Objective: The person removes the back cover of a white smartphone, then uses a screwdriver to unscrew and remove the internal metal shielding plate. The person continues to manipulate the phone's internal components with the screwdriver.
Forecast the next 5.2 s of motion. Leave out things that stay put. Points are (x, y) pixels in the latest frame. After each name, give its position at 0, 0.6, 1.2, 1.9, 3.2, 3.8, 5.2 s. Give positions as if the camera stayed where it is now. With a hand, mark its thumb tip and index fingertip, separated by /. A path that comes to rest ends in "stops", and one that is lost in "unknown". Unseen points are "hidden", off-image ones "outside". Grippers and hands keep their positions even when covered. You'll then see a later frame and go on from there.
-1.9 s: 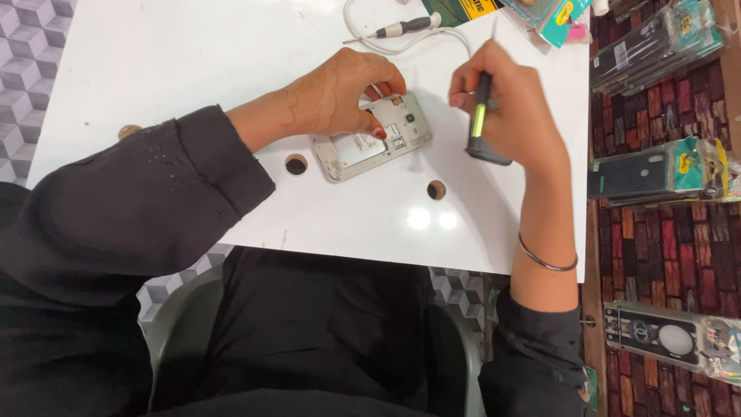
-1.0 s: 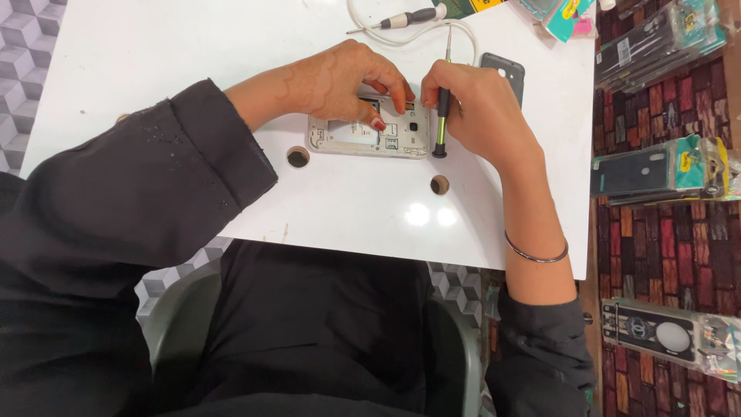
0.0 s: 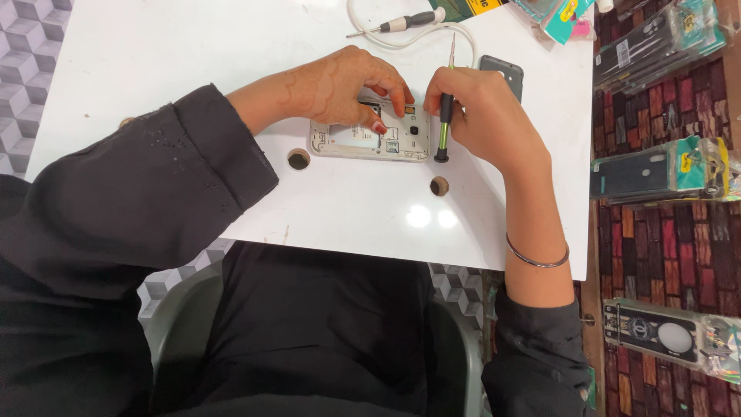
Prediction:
green and black screwdriver: (447, 103) (443, 104) (440, 106) (443, 102) (442, 90) (447, 88) (448, 92)
left hand: (379, 135)/(400, 119) (380, 135)/(400, 119) (380, 135)/(400, 119) (382, 135)/(401, 119) (380, 125)/(418, 105) (381, 125)/(408, 98) (382, 126)/(409, 100)
right hand: (451, 103)/(434, 101) (455, 105)/(435, 102) (450, 110)/(434, 100) (453, 105)/(435, 99) (443, 99)/(438, 79) stops

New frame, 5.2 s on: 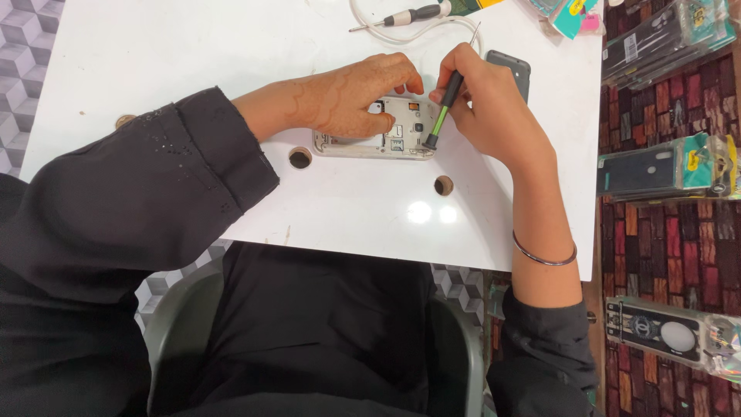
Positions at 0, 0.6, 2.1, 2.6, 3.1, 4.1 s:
right hand: (448, 96)/(447, 79) (454, 103)/(448, 82) (467, 102)/(445, 88) (458, 108)/(444, 93) (457, 96)/(443, 90) (456, 91)/(444, 92)

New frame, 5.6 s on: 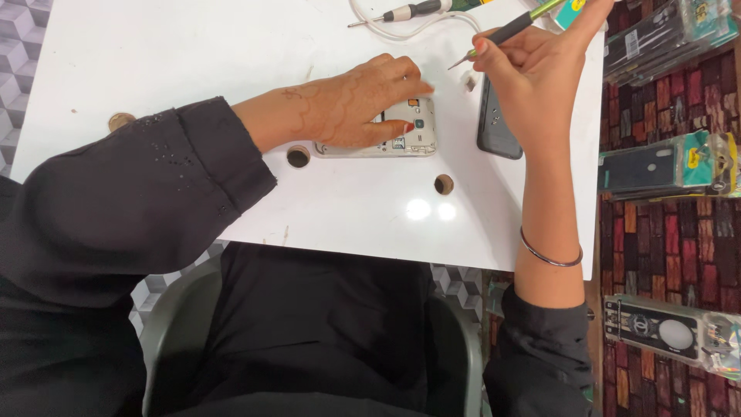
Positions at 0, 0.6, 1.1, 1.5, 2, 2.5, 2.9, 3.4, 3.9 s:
green and black screwdriver: (512, 29) (474, 45) (469, 49) (471, 49) (478, 47) (476, 45) (474, 45) (475, 46) (482, 48)
left hand: (407, 130)/(427, 91) (411, 156)/(422, 100) (401, 176)/(418, 100) (400, 157)/(417, 96) (402, 151)/(418, 90) stops
right hand: (491, 47)/outside (455, 66)/outside (449, 66)/outside (457, 58)/(512, 4) (454, 54)/(521, 6) (471, 45)/(521, 14) (463, 52)/(516, 11) (472, 49)/(518, 14) (481, 39)/(523, 18)

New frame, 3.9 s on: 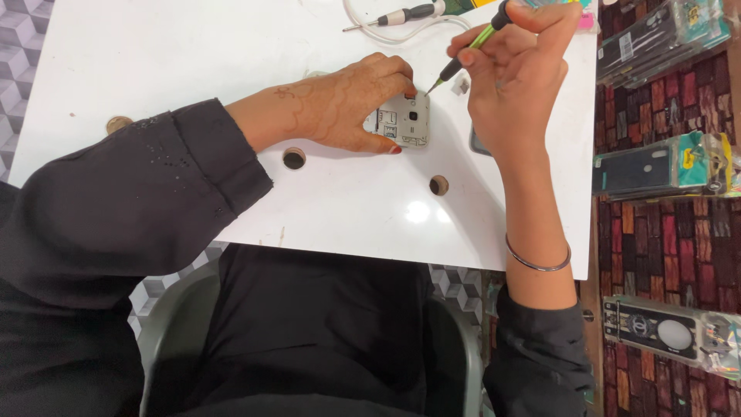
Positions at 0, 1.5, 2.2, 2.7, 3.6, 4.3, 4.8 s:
green and black screwdriver: (471, 49) (464, 50) (459, 44) (540, 11) (508, 97) (517, 98) (524, 101)
right hand: (470, 39)/(511, 18) (453, 46)/(513, 15) (454, 43)/(508, 0) (523, 19)/outside (487, 115)/(497, 111) (494, 119)/(503, 111) (505, 118)/(505, 108)

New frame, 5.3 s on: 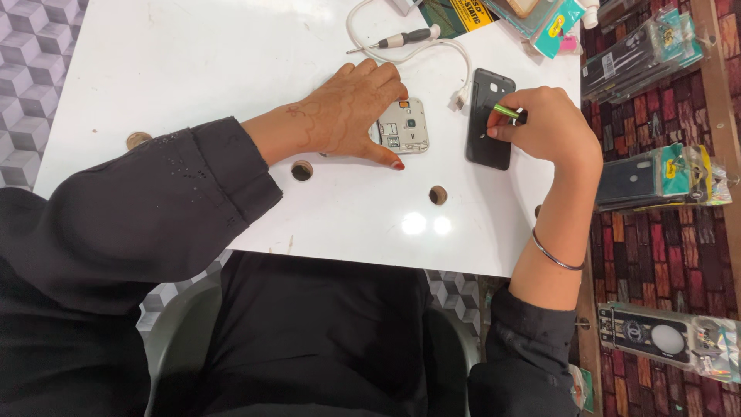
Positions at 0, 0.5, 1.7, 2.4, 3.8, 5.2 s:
green and black screwdriver: (513, 114) (513, 115) (523, 98) (474, 110) (441, 128) (455, 109)
left hand: (398, 173)/(400, 103) (398, 177)/(385, 102) stops
right hand: (496, 134)/(495, 124) (497, 124)/(499, 118) (497, 112)/(507, 104) (443, 123)/(447, 114) (426, 138)/(419, 125) (426, 116)/(430, 114)

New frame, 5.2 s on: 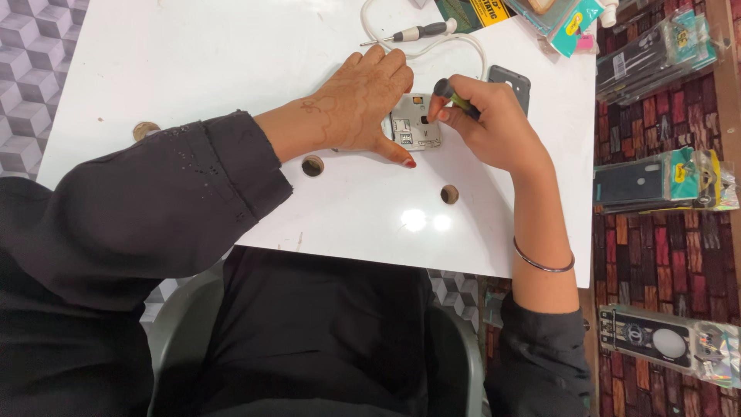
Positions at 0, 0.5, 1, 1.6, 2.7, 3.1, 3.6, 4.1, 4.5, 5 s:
green and black screwdriver: (467, 107) (451, 114) (455, 116) (455, 118) (450, 114) (451, 115) (458, 121) (477, 103) (471, 106) (455, 116)
right hand: (437, 114)/(441, 112) (424, 122)/(430, 111) (426, 125)/(430, 110) (429, 127)/(430, 111) (425, 118)/(428, 104) (430, 119)/(430, 109) (434, 137)/(434, 115) (439, 108)/(448, 102) (437, 112)/(439, 104) (429, 122)/(432, 109)

